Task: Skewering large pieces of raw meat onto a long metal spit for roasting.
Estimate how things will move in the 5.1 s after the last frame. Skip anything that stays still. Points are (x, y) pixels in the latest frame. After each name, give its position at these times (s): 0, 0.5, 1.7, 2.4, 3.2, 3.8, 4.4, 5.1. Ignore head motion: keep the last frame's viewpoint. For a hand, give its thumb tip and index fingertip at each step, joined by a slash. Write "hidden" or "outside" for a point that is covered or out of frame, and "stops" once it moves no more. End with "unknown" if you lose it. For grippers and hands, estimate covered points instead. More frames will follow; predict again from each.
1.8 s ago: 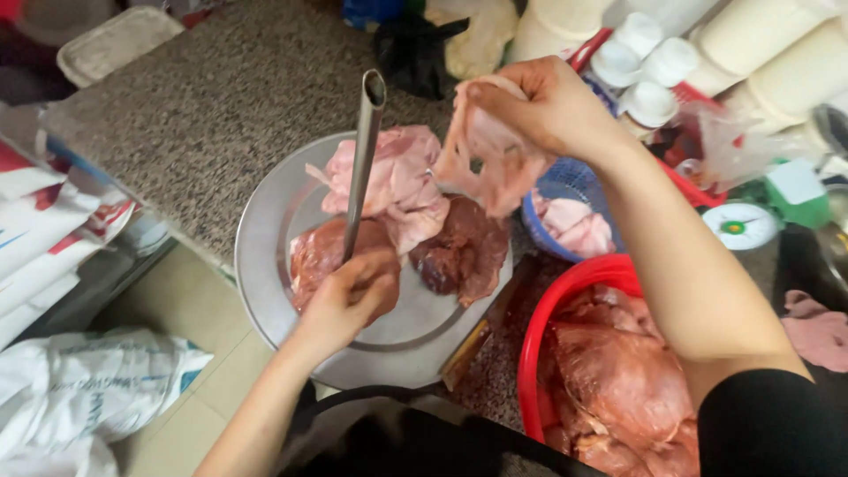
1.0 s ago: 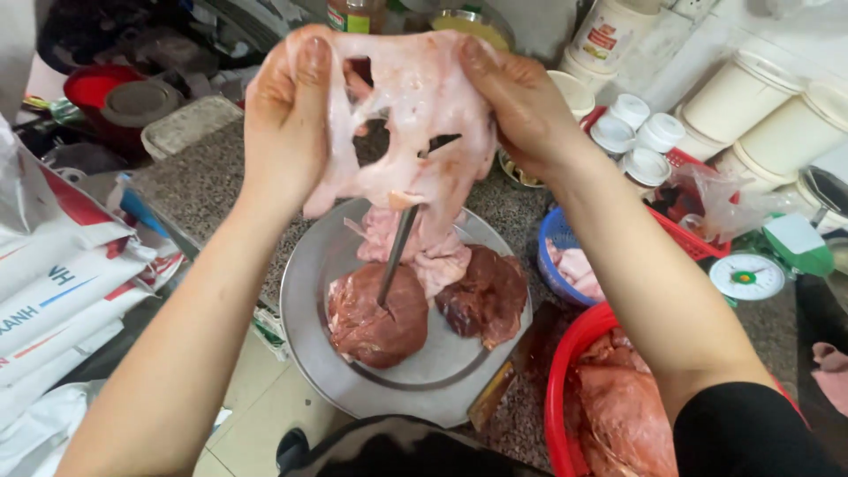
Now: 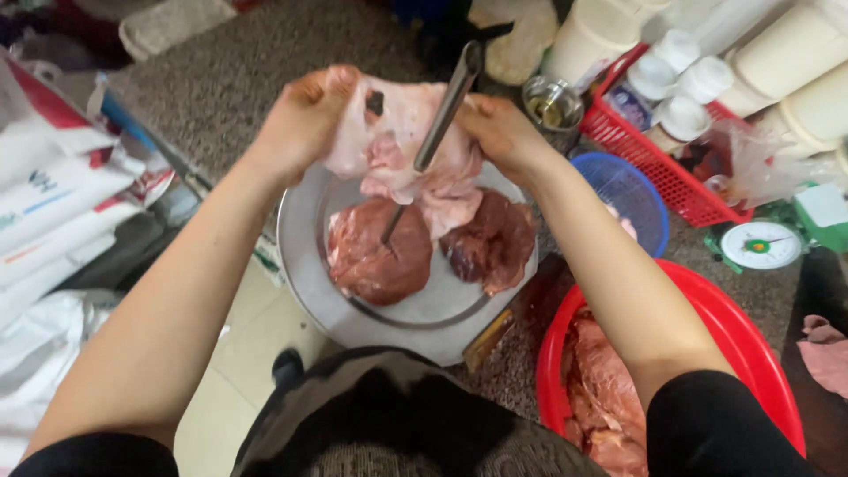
pale pink sheet of fatty skin: (401, 136) (385, 246) (379, 231) (390, 249) (401, 268) stops
left hand: (346, 72)/(367, 95) (348, 216)/(358, 228) (375, 278)/(370, 271) (378, 310)/(387, 293) (367, 307)/(370, 289) (391, 307)/(399, 290) (447, 321)/(456, 309) (382, 322)/(386, 305)
right hand: (452, 108)/(439, 116) (402, 212)/(403, 214) (408, 273)/(403, 257) (418, 303)/(413, 292) (520, 308)/(518, 299) (659, 380)/(658, 368) outside (511, 264)/(513, 265)

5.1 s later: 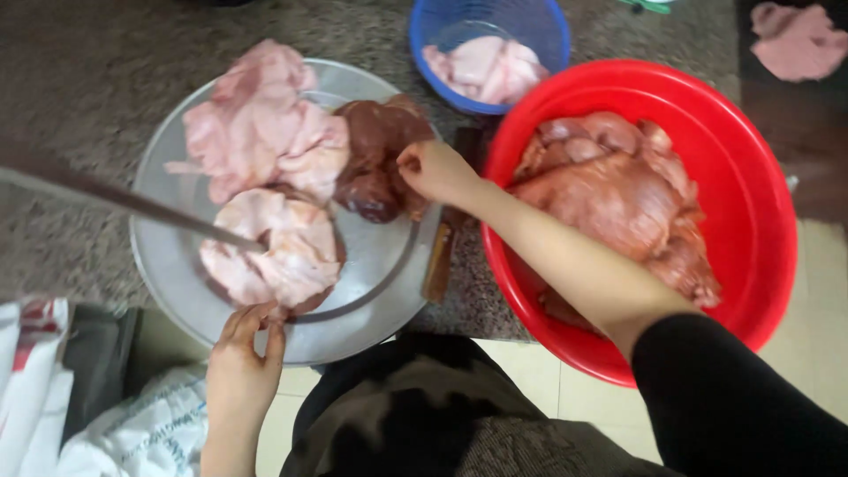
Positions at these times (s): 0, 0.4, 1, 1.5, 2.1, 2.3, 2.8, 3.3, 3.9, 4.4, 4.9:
thick dark red meat slice: (378, 156) (397, 160) (407, 72) (332, 105) outside (30, 113) (257, 234) (273, 230) (270, 226) (267, 225) (247, 217)
left hand: (278, 324)/(273, 304) (251, 355)/(241, 336) (270, 333)/(261, 312) (327, 210)/(340, 181) outside outside (185, 217)/(218, 209) (225, 227)/(226, 214) (240, 263)/(230, 257) (244, 236)/(240, 243) (243, 261)/(243, 252)
right hand: (402, 168)/(407, 166) (364, 143)/(387, 149) (397, 46)/(397, 45) (292, 62)/(292, 68) outside outside (241, 176)/(233, 176) (284, 178)/(277, 175) (314, 200)/(309, 176) (283, 190)/(291, 186) (243, 158)/(244, 154)

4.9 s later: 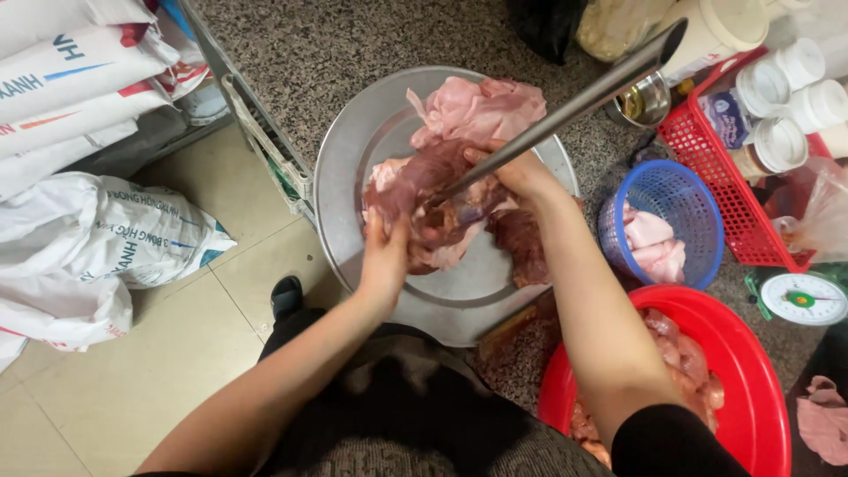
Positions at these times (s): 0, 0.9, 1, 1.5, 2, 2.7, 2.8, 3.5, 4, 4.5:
thick dark red meat slice: (435, 193) (436, 199) (440, 205) (437, 206) (439, 201) (427, 218) (425, 214) (433, 207) (430, 194) (433, 199)
left hand: (407, 220)/(409, 213) (411, 205)/(397, 195) (414, 199)/(402, 191) (410, 244)/(409, 202) (428, 236)/(427, 220) (414, 168)/(415, 154) (420, 168)/(414, 151) (407, 170)/(409, 162) (421, 241)/(428, 218) (430, 269)/(442, 261)
right hand: (469, 156)/(466, 152) (461, 210)/(466, 206) (473, 207)/(479, 204) (442, 256)/(468, 223) (454, 240)/(459, 228) (466, 178)/(478, 165) (458, 176)/(464, 163) (468, 187)/(475, 178) (433, 232)/(446, 222) (451, 239)/(467, 230)

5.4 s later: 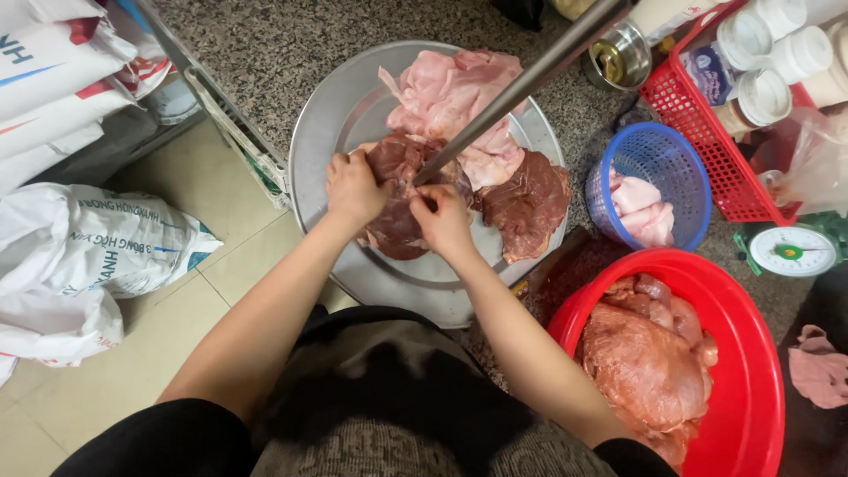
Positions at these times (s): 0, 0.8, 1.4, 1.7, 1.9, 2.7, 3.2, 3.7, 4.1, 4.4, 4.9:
thick dark red meat slice: (404, 192) (401, 170) (476, 26) (471, 24) (472, 27) (507, 16) (474, 54) (451, 76) (467, 63) (454, 88) (416, 129)
left hand: (391, 184)/(362, 150) (382, 130)/(390, 132) outside outside outside outside (449, 20)/outside (426, 44)/outside (440, 32)/outside (429, 54)/outside (444, 93)/(463, 80)
right hand: (413, 198)/(418, 194) (444, 192)/(435, 182) (547, 129)/(542, 89) (578, 70)/outside (589, 47)/outside (625, 39)/outside (580, 89)/(568, 1) (558, 102)/(543, 21) (577, 95)/(581, 5) (553, 104)/(545, 29) (451, 195)/(447, 172)

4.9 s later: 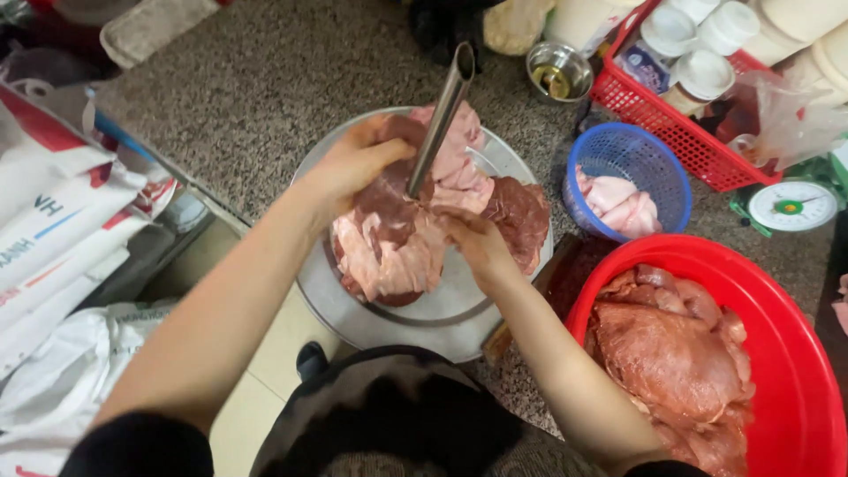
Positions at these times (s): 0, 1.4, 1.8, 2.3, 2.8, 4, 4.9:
thick dark red meat slice: (395, 179) (379, 239) (388, 247) (385, 256) (382, 257) (387, 241) (386, 256)
left hand: (407, 145)/(420, 130) (365, 246)/(348, 222) (378, 265)/(342, 231) (341, 250)/(333, 240) (365, 220)/(352, 216) (369, 292)/(379, 275) (388, 272)/(376, 253)
right hand: (443, 226)/(435, 207) (429, 226)/(427, 212) (417, 263)/(446, 223) (436, 241)/(441, 223) (402, 217)/(400, 200) (399, 291)/(398, 272) (438, 259)/(448, 241)

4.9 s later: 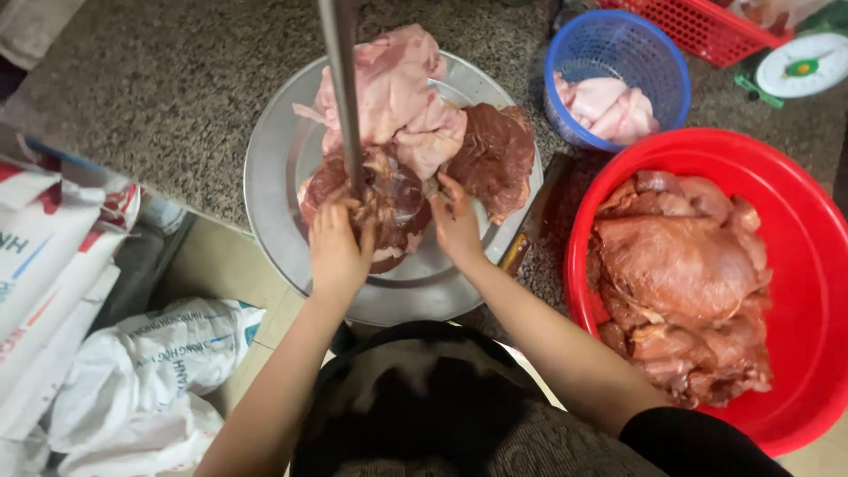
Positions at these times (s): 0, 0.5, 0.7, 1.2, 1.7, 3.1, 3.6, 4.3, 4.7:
red meat slice with white streaks: (492, 159) (492, 159) (492, 159) (489, 166) (501, 161) (448, 114) outside outside outside
left hand: (373, 224)/(356, 206) (374, 204)/(349, 182) (367, 205)/(352, 185) (304, 268)/(298, 251) (299, 273)/(295, 259) (387, 153)/(400, 138) outside outside outside
right hand: (429, 198)/(437, 176) (404, 212)/(406, 190) (448, 204)/(452, 185) (500, 149)/(511, 144) (479, 139)/(505, 124) (502, 104)/(480, 48) outside outside outside

